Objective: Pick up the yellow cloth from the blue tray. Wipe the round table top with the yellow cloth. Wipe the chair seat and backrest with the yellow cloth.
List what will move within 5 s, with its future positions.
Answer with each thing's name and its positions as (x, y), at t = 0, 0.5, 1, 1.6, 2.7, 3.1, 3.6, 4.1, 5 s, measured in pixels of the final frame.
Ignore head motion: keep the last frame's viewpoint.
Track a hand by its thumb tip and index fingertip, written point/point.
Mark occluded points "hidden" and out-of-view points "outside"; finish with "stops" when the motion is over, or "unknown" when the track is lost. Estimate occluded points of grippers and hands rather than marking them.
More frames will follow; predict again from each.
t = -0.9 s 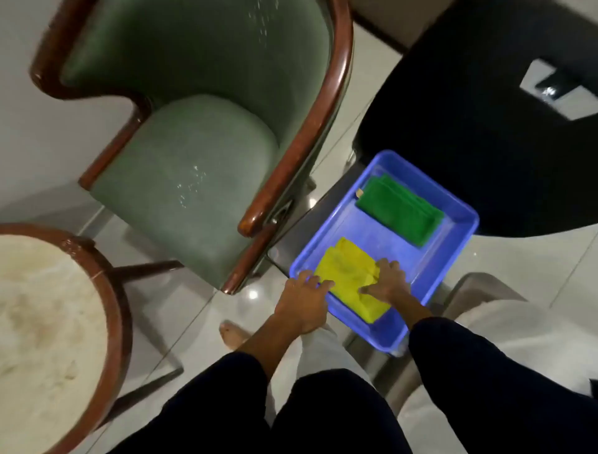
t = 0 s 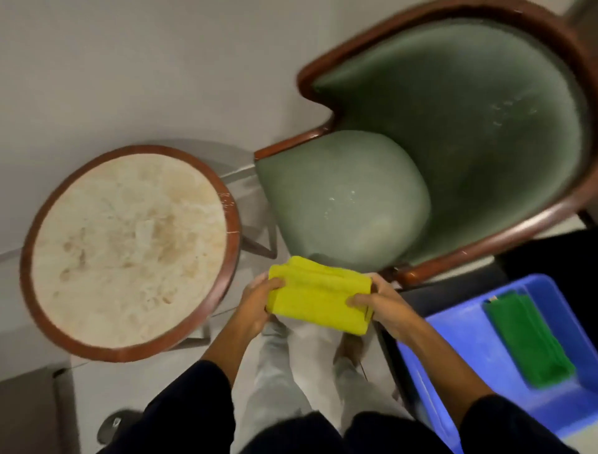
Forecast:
yellow cloth: (320, 295) (207, 240) (178, 187) (178, 195) (342, 221) (389, 204) (315, 232) (312, 238) (567, 145)
left hand: (278, 283)/(275, 274) (166, 250)/(162, 245) (151, 229)/(142, 216) (146, 227)/(142, 216) (310, 218)/(308, 218) (293, 186)/(288, 169) (283, 186)/(284, 171) (293, 184)/(296, 183) (521, 152)/(520, 128)
right hand: (338, 301)/(342, 280) (219, 227)/(241, 213) (171, 189)/(183, 171) (172, 199)/(176, 181) (367, 211)/(378, 200) (373, 189)/(398, 187) (305, 239)/(306, 220) (289, 250)/(295, 231) outside

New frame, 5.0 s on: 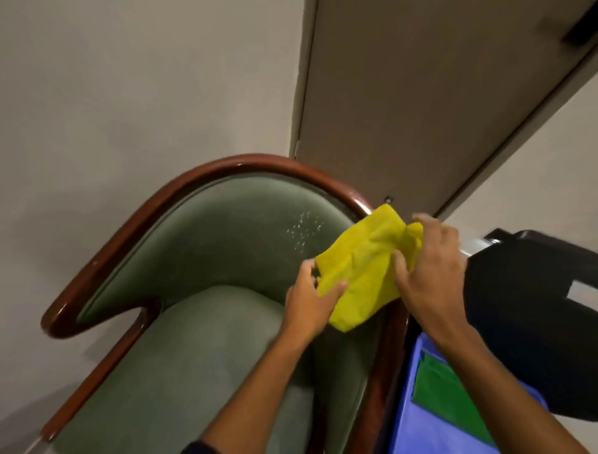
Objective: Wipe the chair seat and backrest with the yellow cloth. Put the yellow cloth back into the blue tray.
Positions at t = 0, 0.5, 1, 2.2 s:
yellow cloth: (366, 266) (301, 186) (265, 229) outside
left hand: (339, 285)/(324, 261) (181, 253)/(136, 207) (185, 254)/(139, 211) outside
right hand: (389, 257)/(412, 220) (292, 185)/(315, 160) (281, 243)/(265, 229) outside

